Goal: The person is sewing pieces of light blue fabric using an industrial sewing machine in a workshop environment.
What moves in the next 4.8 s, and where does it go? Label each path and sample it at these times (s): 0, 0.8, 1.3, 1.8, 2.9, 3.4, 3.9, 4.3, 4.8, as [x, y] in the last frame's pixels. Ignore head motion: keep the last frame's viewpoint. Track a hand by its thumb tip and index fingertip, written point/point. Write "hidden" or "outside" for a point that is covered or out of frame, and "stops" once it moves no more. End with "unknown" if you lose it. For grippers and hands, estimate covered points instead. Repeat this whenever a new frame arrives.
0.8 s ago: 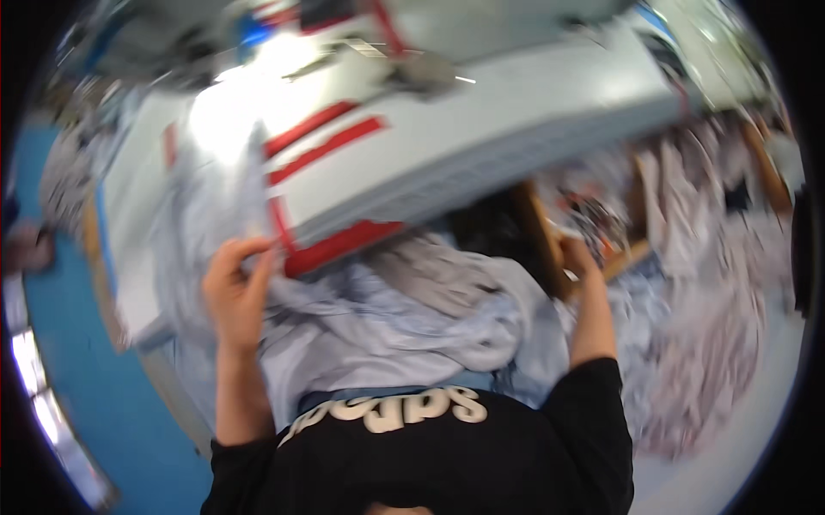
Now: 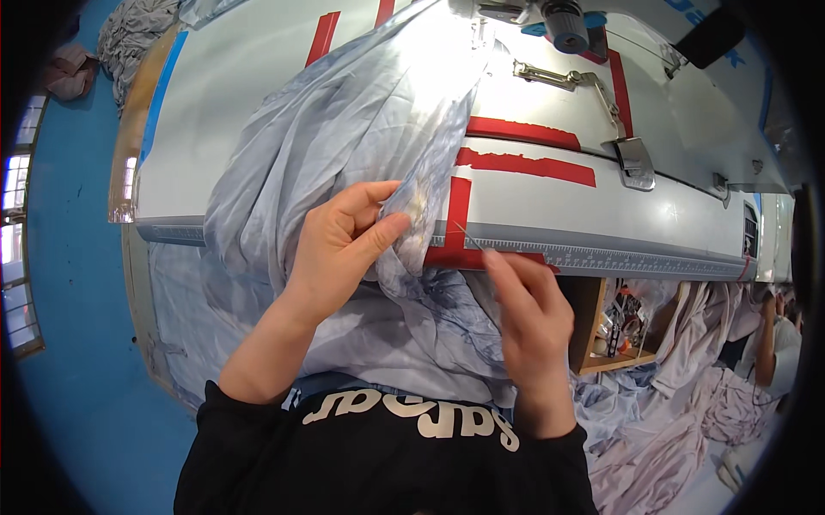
light blue fabric: [355, 174] [358, 176] [357, 178] [357, 175] [356, 163] [354, 157] [341, 155] [338, 154] [338, 172]
thin metal awl with dark handle: [482, 250] [459, 251] [458, 252] [457, 252] [437, 248] [450, 243] [416, 163] [482, 184] [445, 294]
left hand: [402, 218]/[400, 191] [410, 225]/[410, 197] [409, 227]/[411, 196] [408, 226]/[411, 193] [408, 213]/[409, 220] [373, 173]/[385, 182] [387, 174]/[396, 176] [386, 169]/[391, 192] [415, 203]/[402, 227]
right hand: [505, 298]/[491, 263] [487, 290]/[467, 254] [484, 286]/[468, 258] [481, 285]/[465, 257] [445, 272]/[436, 244] [465, 267]/[457, 237] [437, 171]/[420, 141] [440, 179]/[427, 165] [412, 300]/[414, 305]

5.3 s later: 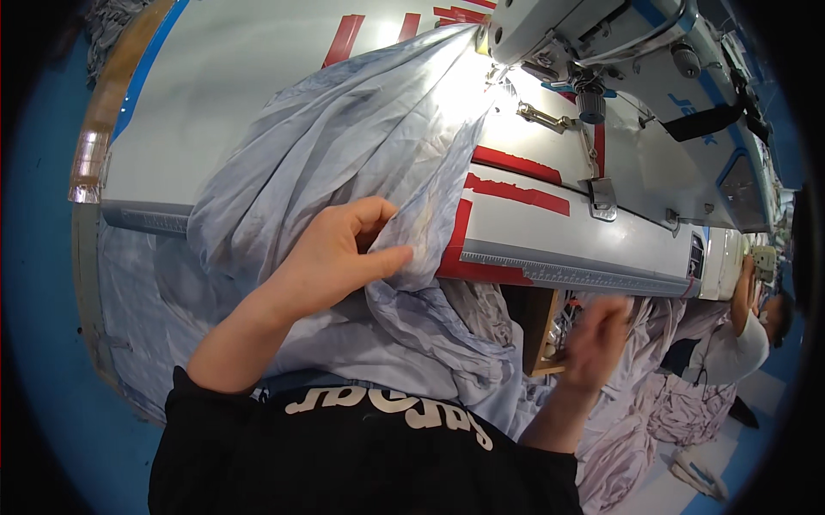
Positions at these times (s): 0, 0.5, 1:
light blue fabric: [348, 191] [339, 222] [366, 215]
left hand: [404, 245]/[396, 247] [339, 285]/[344, 282] [413, 362]/[407, 358]
right hand: [603, 329]/[598, 310] [578, 327]/[583, 328] [387, 372]/[377, 357]

